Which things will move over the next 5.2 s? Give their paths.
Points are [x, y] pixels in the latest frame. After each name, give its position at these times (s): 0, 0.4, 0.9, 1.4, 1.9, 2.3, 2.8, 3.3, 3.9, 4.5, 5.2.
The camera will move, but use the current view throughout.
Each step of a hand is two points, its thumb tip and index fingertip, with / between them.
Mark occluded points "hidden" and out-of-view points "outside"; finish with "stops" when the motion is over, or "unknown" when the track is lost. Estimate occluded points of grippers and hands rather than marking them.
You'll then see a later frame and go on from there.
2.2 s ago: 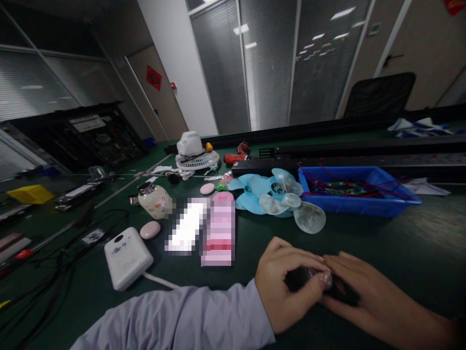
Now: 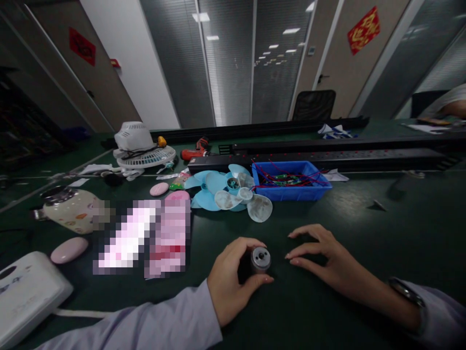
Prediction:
small silver cylindrical motor: [260, 260] [261, 260] [259, 259] [260, 258] [262, 258] [263, 258] [269, 253] [267, 254] stops
left hand: [270, 277]/[264, 249] [270, 279]/[265, 251] [272, 277]/[265, 252] [273, 276]/[268, 252] [274, 281]/[263, 243] [263, 255]/[267, 251] [252, 254]/[253, 250] [261, 243]/[265, 238] [264, 250]/[269, 247] [246, 246]/[248, 244] [263, 247]/[267, 244]
right hand: [294, 260]/[287, 258] [292, 259]/[286, 254] [268, 258]/[262, 255] [264, 257]/[258, 254] [264, 271]/[258, 234] [260, 279]/[253, 244] [265, 267]/[264, 249] [260, 274]/[264, 254] [262, 272]/[258, 251] stops

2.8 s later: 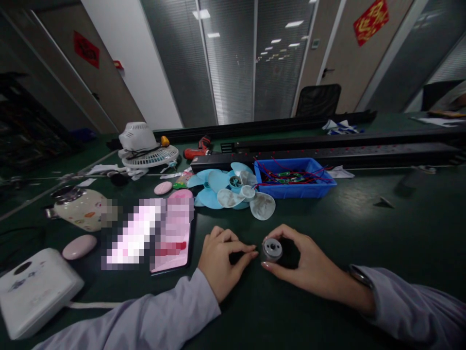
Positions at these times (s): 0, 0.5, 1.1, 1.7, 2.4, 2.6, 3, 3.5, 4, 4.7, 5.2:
left hand: [255, 252]/[256, 248] [263, 240]/[267, 236] [267, 247]/[272, 245] [248, 243]/[251, 242] [265, 244]/[269, 241] [267, 248]/[271, 245] [267, 251]/[270, 249] [269, 250]/[271, 250] [248, 237]/[247, 241] [262, 243]/[266, 242] [267, 245]/[271, 243]

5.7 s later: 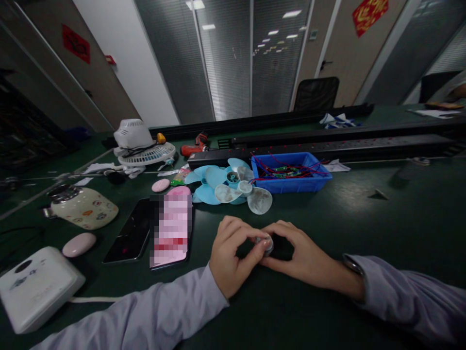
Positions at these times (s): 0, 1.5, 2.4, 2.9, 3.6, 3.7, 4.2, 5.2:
left hand: [265, 242]/[267, 239] [264, 240]/[266, 241] [249, 232]/[252, 230] [248, 229]/[249, 225] [257, 241]/[261, 239] [257, 244]/[260, 234] [269, 259]/[260, 219] [268, 257]/[258, 223]
right hand: [262, 261]/[258, 242] [261, 263]/[257, 242] [261, 265]/[257, 242] [261, 265]/[257, 242] [264, 264]/[258, 240] [271, 259]/[260, 231] [264, 245]/[257, 240] [290, 247]/[284, 241]

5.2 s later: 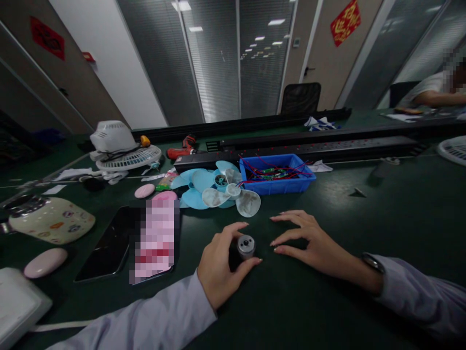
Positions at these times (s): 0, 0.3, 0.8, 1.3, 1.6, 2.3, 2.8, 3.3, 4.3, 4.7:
left hand: [256, 260]/[246, 226] [261, 260]/[249, 227] [262, 262]/[250, 235] [262, 261]/[250, 234] [262, 262]/[251, 234] [256, 260]/[250, 232] [257, 257]/[253, 230] [256, 258]/[252, 230] [254, 258]/[251, 232] [248, 256]/[247, 224]
right hand: [278, 248]/[272, 243] [267, 236]/[262, 232] [253, 241]/[246, 239] [251, 238]/[248, 239] [256, 231]/[254, 233] [274, 250]/[269, 242] [258, 239]/[251, 235] [256, 238]/[246, 236] [254, 247]/[249, 237] [253, 257]/[247, 229]

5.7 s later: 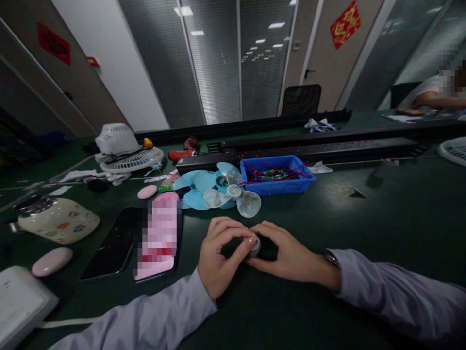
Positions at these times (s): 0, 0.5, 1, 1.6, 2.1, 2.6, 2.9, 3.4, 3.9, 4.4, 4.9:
left hand: [250, 239]/[253, 238] [243, 240]/[245, 237] [240, 233]/[241, 232] [253, 236]/[262, 230] [260, 245]/[263, 229] [262, 245]/[259, 233] [262, 246]/[256, 234] [257, 245]/[259, 229] [252, 244]/[248, 240] [242, 240]/[231, 249] [237, 228]/[227, 227]
right hand: [249, 263]/[246, 243] [254, 257]/[254, 240] [255, 256]/[254, 241] [256, 255]/[254, 242] [259, 255]/[255, 241] [261, 256]/[255, 243] [260, 255]/[254, 241] [260, 254]/[255, 242] [258, 258]/[251, 243] [253, 260]/[249, 245] [254, 255]/[248, 240]

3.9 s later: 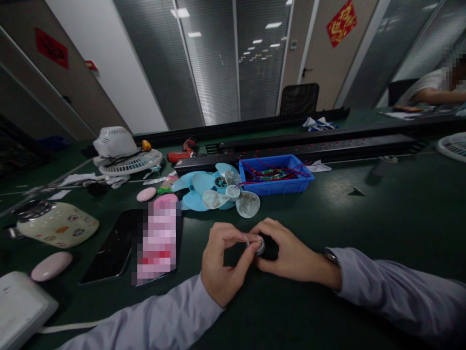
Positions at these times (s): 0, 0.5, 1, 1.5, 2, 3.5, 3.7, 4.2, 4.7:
left hand: [252, 245]/[246, 241] [241, 241]/[230, 250] [236, 229]/[226, 228] [241, 236]/[239, 229] [238, 232]/[235, 228] [257, 245]/[249, 234] [258, 248]/[252, 236] [259, 248]/[254, 239] [262, 249]/[259, 227]

